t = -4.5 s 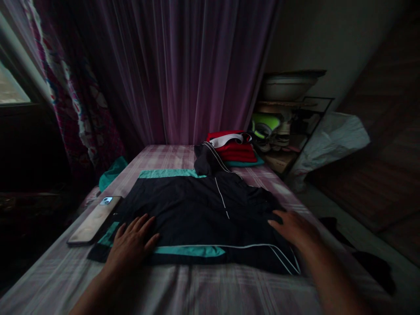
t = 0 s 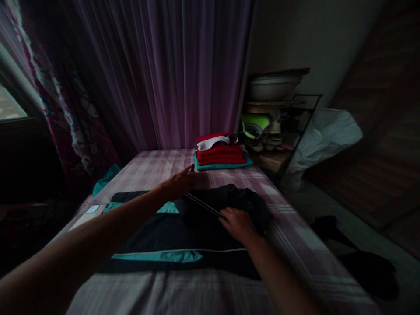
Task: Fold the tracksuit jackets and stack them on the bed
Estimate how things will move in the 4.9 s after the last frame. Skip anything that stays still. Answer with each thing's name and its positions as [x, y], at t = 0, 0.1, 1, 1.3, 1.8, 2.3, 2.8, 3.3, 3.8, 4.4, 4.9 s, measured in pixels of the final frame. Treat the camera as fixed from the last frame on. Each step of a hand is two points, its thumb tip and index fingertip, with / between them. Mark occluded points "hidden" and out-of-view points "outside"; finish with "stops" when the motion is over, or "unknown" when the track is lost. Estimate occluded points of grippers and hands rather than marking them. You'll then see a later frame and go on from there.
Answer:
navy and teal tracksuit jacket: [187, 227] [187, 228] [176, 237] [185, 231] [186, 231] [183, 229] [183, 229] [181, 231] [181, 233] [185, 233] [187, 229]
left hand: [187, 190]/[190, 195] [180, 194]/[183, 200] [167, 221]/[163, 228] [142, 201]/[145, 195] [134, 205]/[139, 204] [156, 204]/[153, 193] [153, 208]/[155, 196] [139, 224]/[149, 217] [116, 223]/[120, 219] [123, 194]/[126, 186] [175, 235]/[175, 222]
right hand: [221, 218]/[219, 217] [221, 218]/[220, 218] [212, 190]/[206, 187] [206, 199]/[208, 190] [207, 196]/[206, 188] [214, 200]/[215, 190] [201, 203]/[199, 192] [213, 209]/[208, 205] [229, 218]/[224, 217] [211, 194]/[214, 196] [210, 196]/[215, 202]

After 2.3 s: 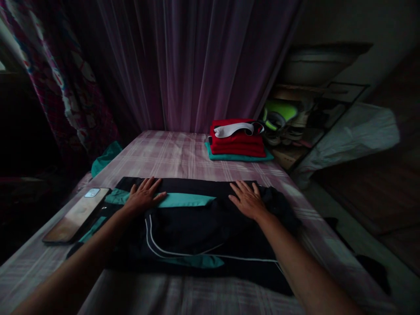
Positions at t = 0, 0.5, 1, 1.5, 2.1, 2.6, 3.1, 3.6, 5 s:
left hand: [164, 193]/[160, 180] [161, 197]/[162, 183] [149, 220]/[159, 209] [121, 216]/[125, 210] [127, 179]/[130, 170] [189, 233]/[189, 217] [208, 239]/[206, 235] [163, 205]/[160, 190] [142, 184]/[146, 176]
right hand: [230, 194]/[230, 184] [217, 198]/[214, 185] [235, 208]/[226, 201] [250, 218]/[242, 216] [229, 189]/[231, 190] [228, 191]/[231, 197] [241, 195]/[241, 199] [207, 204]/[204, 189] [245, 192]/[258, 182]

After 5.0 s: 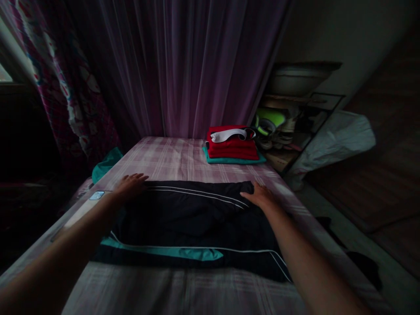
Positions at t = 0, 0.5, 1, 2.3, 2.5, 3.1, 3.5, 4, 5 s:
navy and teal tracksuit jacket: [194, 224] [186, 211] [153, 200] [179, 202] [179, 201] [178, 208] [179, 196] [178, 196] [180, 205]
left hand: [144, 187]/[148, 179] [134, 195]/[130, 195] [119, 210]/[117, 207] [134, 246]/[158, 231] [139, 244]/[159, 232] [133, 222]/[136, 229] [150, 195]/[148, 195] [150, 199]/[148, 190] [143, 179]/[137, 183]
right hand: [241, 193]/[253, 184] [228, 161]/[227, 152] [175, 147]/[172, 133] [232, 232]/[211, 219] [229, 230]/[211, 224] [219, 208]/[215, 209] [208, 189]/[209, 181] [211, 227]/[201, 208] [203, 172]/[206, 159]

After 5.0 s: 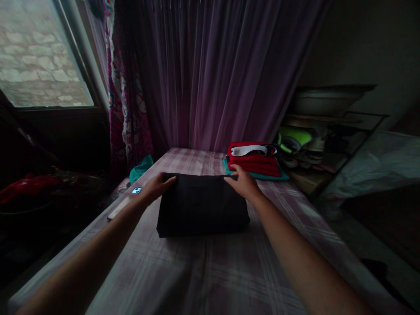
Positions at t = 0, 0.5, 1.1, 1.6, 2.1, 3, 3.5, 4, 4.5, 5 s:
navy and teal tracksuit jacket: [203, 205] [199, 206] [199, 206] [200, 208] [231, 192] [240, 195] [235, 196] [240, 203] [254, 237] [243, 224]
left hand: [176, 179]/[170, 182] [199, 191]/[198, 185] [195, 195]/[197, 188] [174, 198]/[166, 191] [201, 182]/[194, 169] [171, 198]/[172, 194] [171, 197]/[172, 195] stops
right hand: [225, 179]/[228, 169] [206, 188]/[206, 181] [202, 199]/[203, 191] [227, 204]/[232, 196] [261, 189]/[262, 179] [234, 213]/[231, 206] [228, 181]/[227, 175] [226, 177]/[231, 184] [233, 190]/[232, 181] [229, 191]/[229, 190]

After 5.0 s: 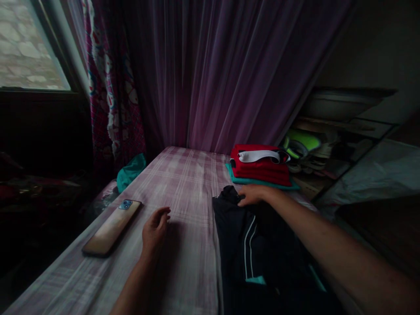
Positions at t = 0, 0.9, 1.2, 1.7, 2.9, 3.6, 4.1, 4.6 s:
navy and teal tracksuit jacket: [262, 255] [199, 174] [203, 171] [196, 162] [190, 179] stops
red jacket with white collar: [259, 157] [259, 157] [259, 157] [259, 157] [242, 129] [193, 156] [191, 154] [189, 155]
red jacket with white collar and striped cuffs: [262, 172] [262, 172] [262, 172] [262, 172] [262, 172] [262, 172] [262, 172] [253, 163]
left hand: [168, 212]/[168, 210] [155, 207]/[152, 203] [154, 208]/[151, 204] [157, 208]/[152, 203] [160, 208]/[155, 203] stops
right hand: [239, 206]/[239, 204] [212, 202]/[213, 201] [202, 157]/[197, 157] [206, 176]/[202, 176] [249, 50]/[246, 40] [200, 159]/[213, 156] [215, 162]/[217, 155] [245, 161]/[247, 166]

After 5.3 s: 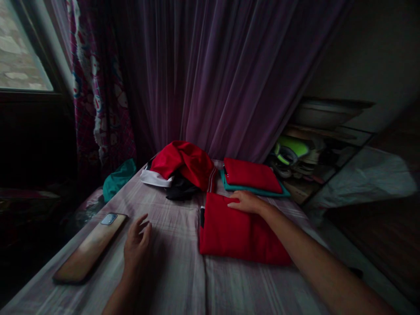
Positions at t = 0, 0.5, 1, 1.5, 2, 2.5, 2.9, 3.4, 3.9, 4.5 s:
red jacket with white collar and striped cuffs: [243, 230] [257, 269] [252, 263] [237, 202] [258, 267] [210, 107] [180, 167] stops
red jacket with white and black panels: [252, 176] [252, 176] [252, 176] [252, 176] [252, 176] [252, 176] [252, 176] [252, 176] [252, 172] [250, 220]
right hand: [227, 208]/[228, 207] [237, 215]/[233, 213] [232, 223]/[231, 214] [274, 118]/[265, 127] [255, 208]/[268, 211] [222, 49]/[227, 34] [193, 180]/[207, 169] [185, 173]/[188, 165] [246, 175]/[243, 177] [235, 195]/[236, 187]

